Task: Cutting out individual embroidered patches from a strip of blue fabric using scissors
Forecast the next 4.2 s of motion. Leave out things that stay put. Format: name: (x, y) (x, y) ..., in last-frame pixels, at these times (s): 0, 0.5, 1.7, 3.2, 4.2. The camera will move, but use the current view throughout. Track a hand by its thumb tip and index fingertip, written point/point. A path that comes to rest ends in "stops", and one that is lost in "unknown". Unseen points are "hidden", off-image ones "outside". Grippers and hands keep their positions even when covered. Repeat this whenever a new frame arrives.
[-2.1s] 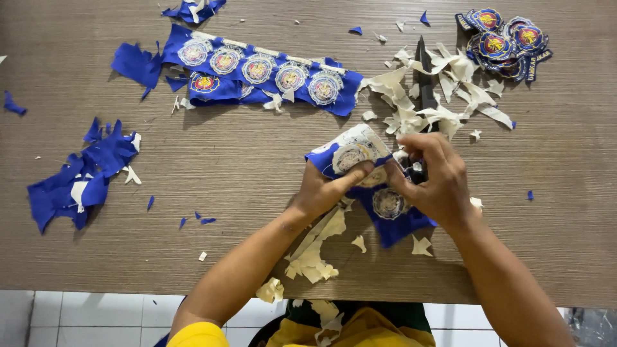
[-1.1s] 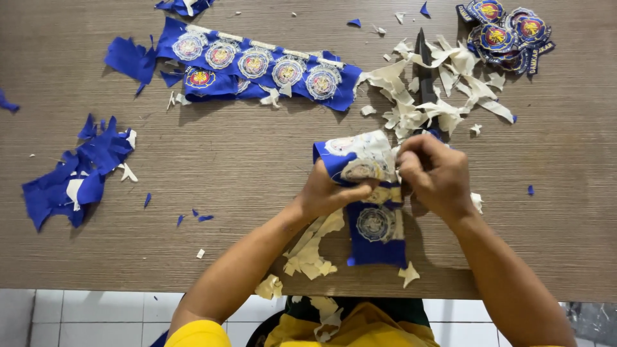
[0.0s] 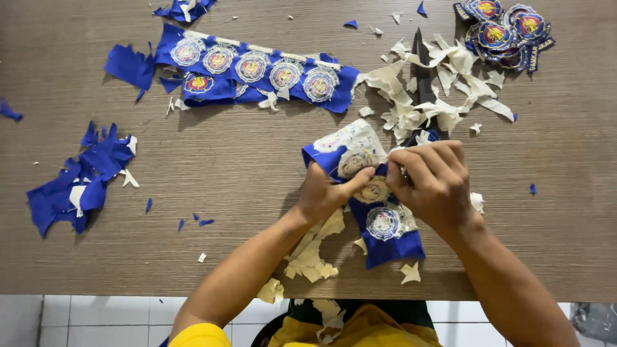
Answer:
blue fabric strip with five embroidered patches: (371, 191) (371, 187) (362, 178) (362, 188) (377, 186)
left hand: (380, 174)/(365, 152) (383, 167)/(366, 151) (362, 153)/(348, 138) (368, 161)/(361, 138) (382, 174)/(375, 164)

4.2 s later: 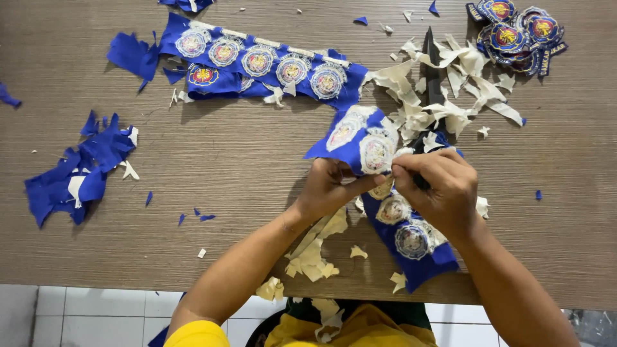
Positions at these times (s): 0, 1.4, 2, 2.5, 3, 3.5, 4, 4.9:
blue fabric strip with five embroidered patches: (383, 188) (381, 177) (385, 189) (385, 191) (380, 197) (380, 204) (385, 193) (380, 178)
left hand: (388, 176)/(382, 165) (366, 150)/(359, 129) (380, 172)/(374, 145) (382, 171)/(377, 149) (393, 179)/(381, 147) (386, 183)/(380, 169) (392, 170)/(380, 143) (375, 157)/(359, 141)
right hand: (393, 166)/(395, 164) (421, 143)/(431, 129) (388, 164)/(392, 162) (402, 164)/(400, 165) (390, 162)/(393, 154) (422, 150)/(415, 152) (400, 156)/(396, 134) (389, 164)/(389, 160)

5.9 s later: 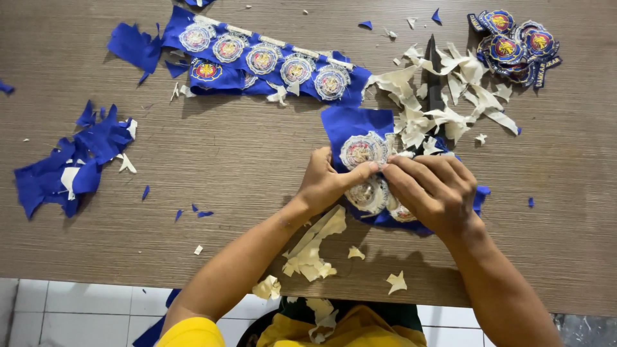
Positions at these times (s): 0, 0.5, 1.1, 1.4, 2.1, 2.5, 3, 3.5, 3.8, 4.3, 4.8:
blue fabric strip with five embroidered patches: (386, 188) (385, 198) (356, 173) (354, 170) (357, 177) (354, 182) (332, 172) (319, 231) (300, 226) (283, 209) (281, 213)
large black scissors: (435, 106) (435, 106) (435, 106) (435, 106) (435, 106) (435, 106) (435, 106) (435, 106) (432, 116) (433, 108) (457, 139)
large torn white backing piece: (312, 247) (312, 247) (312, 247) (312, 247) (238, 239) (165, 211) stops
crumpled white backing scrap: hidden hidden hidden hidden hidden hidden hidden hidden hidden (416, 136) (440, 152)
long white backing strip: hidden hidden hidden hidden hidden hidden hidden hidden hidden (448, 136) (479, 164)
left hand: (383, 164)/(371, 156) (378, 188)/(377, 164) (318, 102)/(319, 101) (280, 88)/(272, 84) (271, 221)/(282, 183) (335, 190)/(349, 160) (319, 191)/(335, 161) (348, 262)/(331, 251) (340, 232)/(330, 208) (312, 225)/(336, 206) (329, 217)/(322, 183)
right hand: (389, 169)/(384, 168) (405, 169)/(401, 167) (373, 170)/(383, 140) (376, 169)/(385, 166) (417, 142)/(402, 151) (359, 199)/(357, 161) (425, 343)/(404, 331) (421, 192)/(439, 174) (423, 178)/(458, 182) (406, 178)/(435, 166) (464, 187)/(468, 197)

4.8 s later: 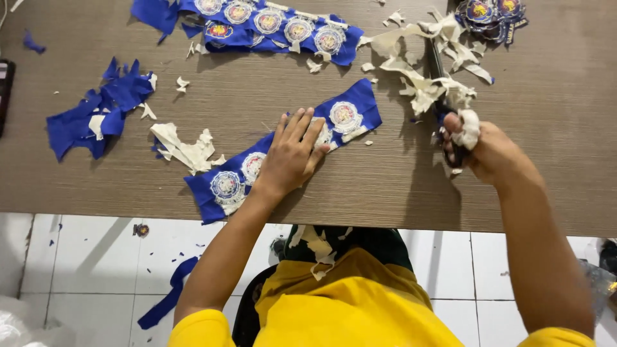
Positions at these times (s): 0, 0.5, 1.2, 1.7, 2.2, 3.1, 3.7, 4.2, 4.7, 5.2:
blue fabric strip with five embroidered patches: (286, 151) (291, 149) (292, 149) (313, 163) (311, 180) (305, 182) (304, 182) (301, 180) (313, 187) (308, 186)
large black scissors: (442, 96) (472, 153) (488, 187) (440, 226) (409, 248) (408, 229) (409, 228) (410, 226) stops
crumpled white backing scrap: (424, 92) (453, 135) (458, 151) stops
long white backing strip: (455, 91) (493, 129) outside (117, 15) (117, 15) hidden hidden hidden hidden hidden
left hand: (329, 147)/(322, 120) (341, 146)/(339, 119) (285, 58)/(263, 7) (366, 132)/(362, 127) (373, 169)/(360, 166) (368, 178)/(366, 170) (368, 178)/(363, 171) (369, 167)/(358, 170) (376, 168)/(372, 168) (373, 168)/(368, 170)
right hand: (444, 118)/(449, 128) (510, 181)/(479, 194) (450, 239)/(465, 226) (430, 275)/(430, 269) (432, 293)/(408, 296) (415, 273)/(411, 280) (412, 273)/(411, 280) (410, 272)/(412, 280) (412, 264)/(401, 270) (402, 261)/(395, 268)

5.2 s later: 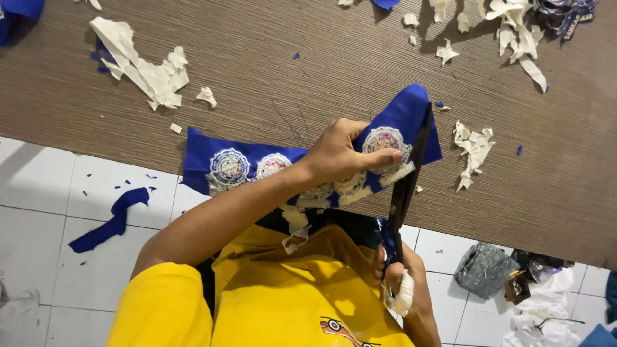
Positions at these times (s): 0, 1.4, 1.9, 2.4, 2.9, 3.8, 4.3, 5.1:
blue fabric strip with five embroidered patches: (314, 166) (316, 169) (316, 168) (325, 168) (330, 175) (323, 162) (318, 160) (305, 146)
large black scissors: (396, 212) (413, 224) (415, 224) (423, 219) (427, 215) (420, 216) (418, 211) (423, 234)
left hand: (398, 160)/(387, 158) (398, 164)/(393, 162) (398, 166)/(387, 167) (391, 149)/(396, 113) (384, 189)/(360, 126) (373, 191)/(397, 136) (370, 191)/(394, 137) (362, 147)/(338, 103)
right hand: (397, 268)/(378, 263) (436, 287)/(405, 282) (441, 284)/(412, 282) (442, 279)/(414, 274) (447, 271)/(405, 264) (431, 252)/(417, 267) (422, 251)/(417, 269) (438, 288)/(411, 290)

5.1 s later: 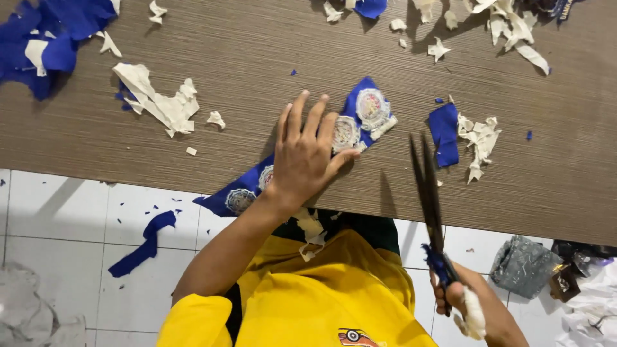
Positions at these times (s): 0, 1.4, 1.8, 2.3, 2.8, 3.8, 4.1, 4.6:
blue fabric strip with five embroidered patches: (307, 156) (328, 148) (327, 146) (326, 147) (314, 157) (330, 164) stops
large black scissors: (435, 231) (409, 212) (406, 210) (404, 207) (404, 205) (399, 203) (398, 200) (396, 196)
left hand: (361, 152)/(334, 114) (375, 153)/(387, 87) (377, 155)/(385, 84) (378, 156)/(380, 80) (375, 154)/(377, 75) (384, 147)/(366, 70) (386, 153)/(369, 74) (384, 152)/(368, 74)
right hand: (455, 284)/(430, 289) (429, 270)/(408, 268) (422, 270)/(405, 265) (413, 265)/(407, 263) (411, 264)/(411, 267) (413, 263)/(387, 258) (409, 260)/(382, 254) (402, 258)/(380, 250)

